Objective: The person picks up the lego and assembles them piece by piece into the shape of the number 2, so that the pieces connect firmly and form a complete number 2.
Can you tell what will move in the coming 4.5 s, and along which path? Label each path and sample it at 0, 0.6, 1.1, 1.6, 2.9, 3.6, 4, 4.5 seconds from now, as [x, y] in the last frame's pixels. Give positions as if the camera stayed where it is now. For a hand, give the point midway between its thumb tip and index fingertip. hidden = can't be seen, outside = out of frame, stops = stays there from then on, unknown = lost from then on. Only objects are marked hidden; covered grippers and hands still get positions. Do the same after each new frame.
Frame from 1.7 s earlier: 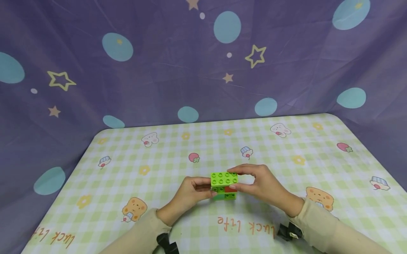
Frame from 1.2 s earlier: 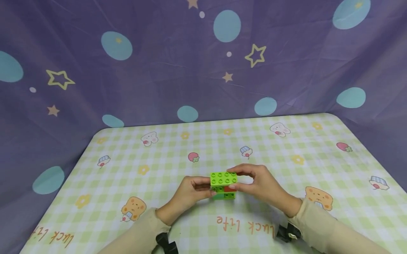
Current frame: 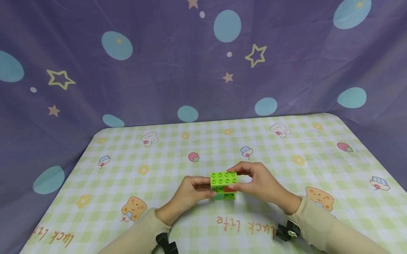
lime green flat lego plate: [224, 179] [224, 179] [224, 178] [224, 178] [224, 179] [223, 168] [223, 159] [226, 153]
red and green lego stack: [224, 192] [224, 192] [224, 192] [224, 192] [224, 192] [223, 186] [223, 180] [226, 174]
left hand: [212, 188] [212, 188] [212, 188] [212, 187] [212, 189] [210, 183] [209, 179] [211, 173]
right hand: [223, 180] [223, 180] [223, 180] [223, 179] [229, 184] [229, 178] [229, 173] [232, 169]

